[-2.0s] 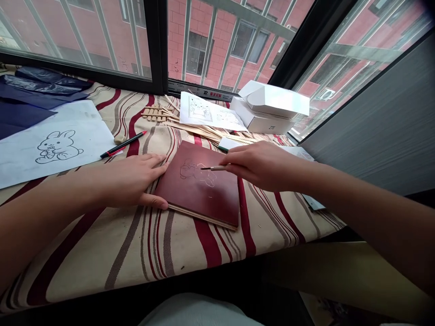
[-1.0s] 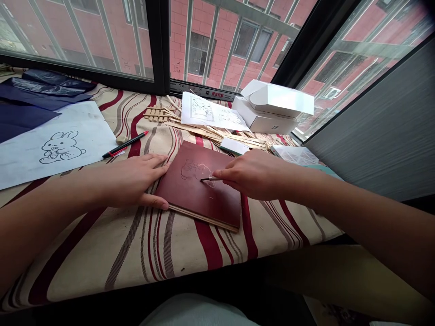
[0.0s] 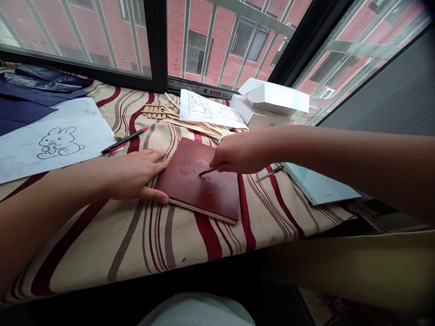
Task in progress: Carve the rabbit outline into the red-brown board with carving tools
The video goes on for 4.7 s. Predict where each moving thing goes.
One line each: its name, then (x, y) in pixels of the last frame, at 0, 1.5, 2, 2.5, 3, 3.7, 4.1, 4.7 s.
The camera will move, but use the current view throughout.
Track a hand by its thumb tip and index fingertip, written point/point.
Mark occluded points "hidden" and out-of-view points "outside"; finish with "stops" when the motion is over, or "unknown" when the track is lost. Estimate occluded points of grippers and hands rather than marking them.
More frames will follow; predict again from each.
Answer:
wooden-handled carving tool: hidden (216, 174) (209, 168) (212, 170) (215, 171) (216, 176) (216, 175) (210, 169)

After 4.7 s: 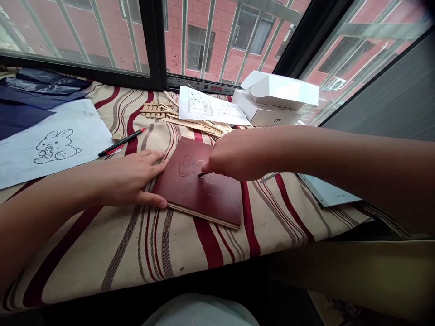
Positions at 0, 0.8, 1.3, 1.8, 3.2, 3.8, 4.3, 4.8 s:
wooden-handled carving tool: (210, 170) (214, 159) (209, 150) (220, 175) (217, 177) (215, 179) (210, 172) (209, 170)
right hand: (223, 164)/(208, 174) (217, 168)/(203, 159) (207, 150)/(203, 155) (223, 176)/(210, 173) (236, 173)/(209, 172) (225, 182)/(209, 176) (225, 169)/(214, 176) unknown

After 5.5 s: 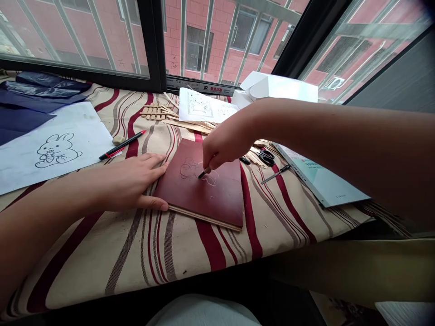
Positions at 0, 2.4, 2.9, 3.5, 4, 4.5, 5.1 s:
wooden-handled carving tool: (209, 169) hidden (219, 176) (215, 178) (205, 172) (209, 168) (221, 169)
right hand: (210, 167)/(212, 169) (212, 168)/(213, 178) (224, 176)/(212, 178) (233, 181)/(207, 178) (222, 163)/(217, 175) (212, 165)/(205, 168) (220, 172)/(219, 174)

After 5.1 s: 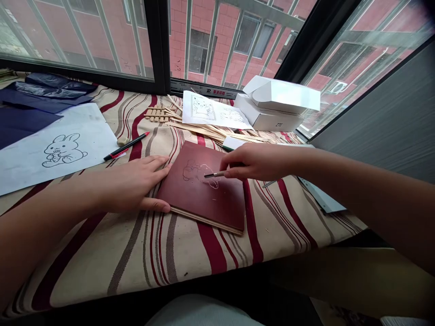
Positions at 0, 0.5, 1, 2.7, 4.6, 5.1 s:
wooden-handled carving tool: (223, 173) (219, 179) (217, 179) (210, 173) hidden hidden
right hand: (223, 175)/(222, 178) (221, 182)/(213, 186) (226, 180)/(212, 182) (213, 171)/(216, 170) unknown

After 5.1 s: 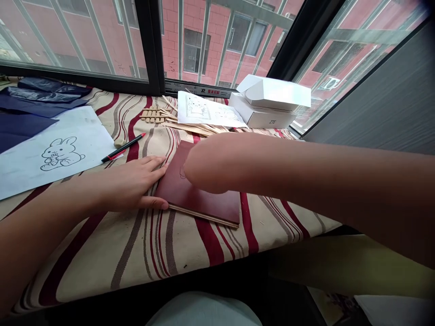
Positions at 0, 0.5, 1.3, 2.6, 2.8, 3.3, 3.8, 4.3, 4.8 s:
wooden-handled carving tool: hidden (217, 179) hidden (218, 176) (217, 178) (213, 176) (208, 173) (214, 170) (211, 178)

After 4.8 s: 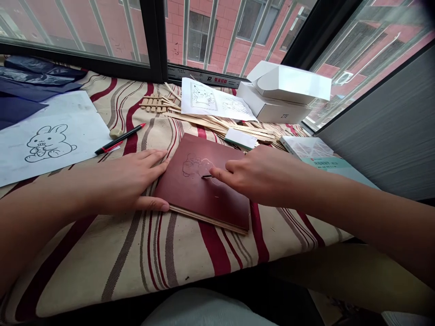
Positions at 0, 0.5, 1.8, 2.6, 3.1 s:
wooden-handled carving tool: (217, 177) (215, 177) (215, 179) (213, 184) (226, 148)
right hand: (235, 174)/(214, 172) (233, 178)/(212, 172) (238, 181)/(214, 174) (227, 189)/(209, 173) (218, 141)/(208, 145)

